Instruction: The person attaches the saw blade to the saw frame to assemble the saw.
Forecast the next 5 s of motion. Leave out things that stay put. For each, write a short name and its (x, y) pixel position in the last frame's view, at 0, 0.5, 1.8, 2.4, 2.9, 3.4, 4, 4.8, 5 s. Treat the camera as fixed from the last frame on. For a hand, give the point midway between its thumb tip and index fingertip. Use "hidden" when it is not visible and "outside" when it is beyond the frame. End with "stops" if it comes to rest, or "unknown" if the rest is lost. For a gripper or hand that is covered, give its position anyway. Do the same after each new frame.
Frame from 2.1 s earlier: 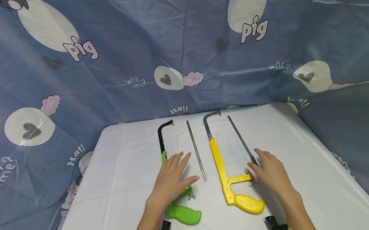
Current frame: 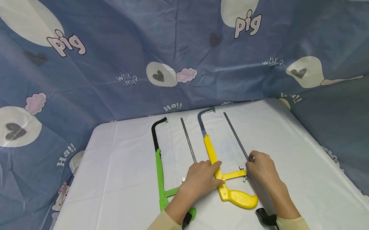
gray metal saw blade: (238, 139) (239, 140) (238, 139) (237, 138) (231, 136) (230, 136) stops
left hand: (219, 172) (219, 177) (219, 181) stops
right hand: (245, 161) (245, 162) (247, 164) (246, 161) (241, 156) (238, 155) (236, 155) (234, 158) (234, 159)

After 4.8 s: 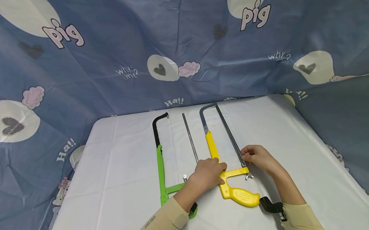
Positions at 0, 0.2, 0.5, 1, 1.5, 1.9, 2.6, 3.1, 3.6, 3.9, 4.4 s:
right hand: (237, 155) (237, 156) (237, 157) (237, 158) (241, 160) (246, 172) (244, 179) (244, 179) (246, 177) (247, 178) (244, 181)

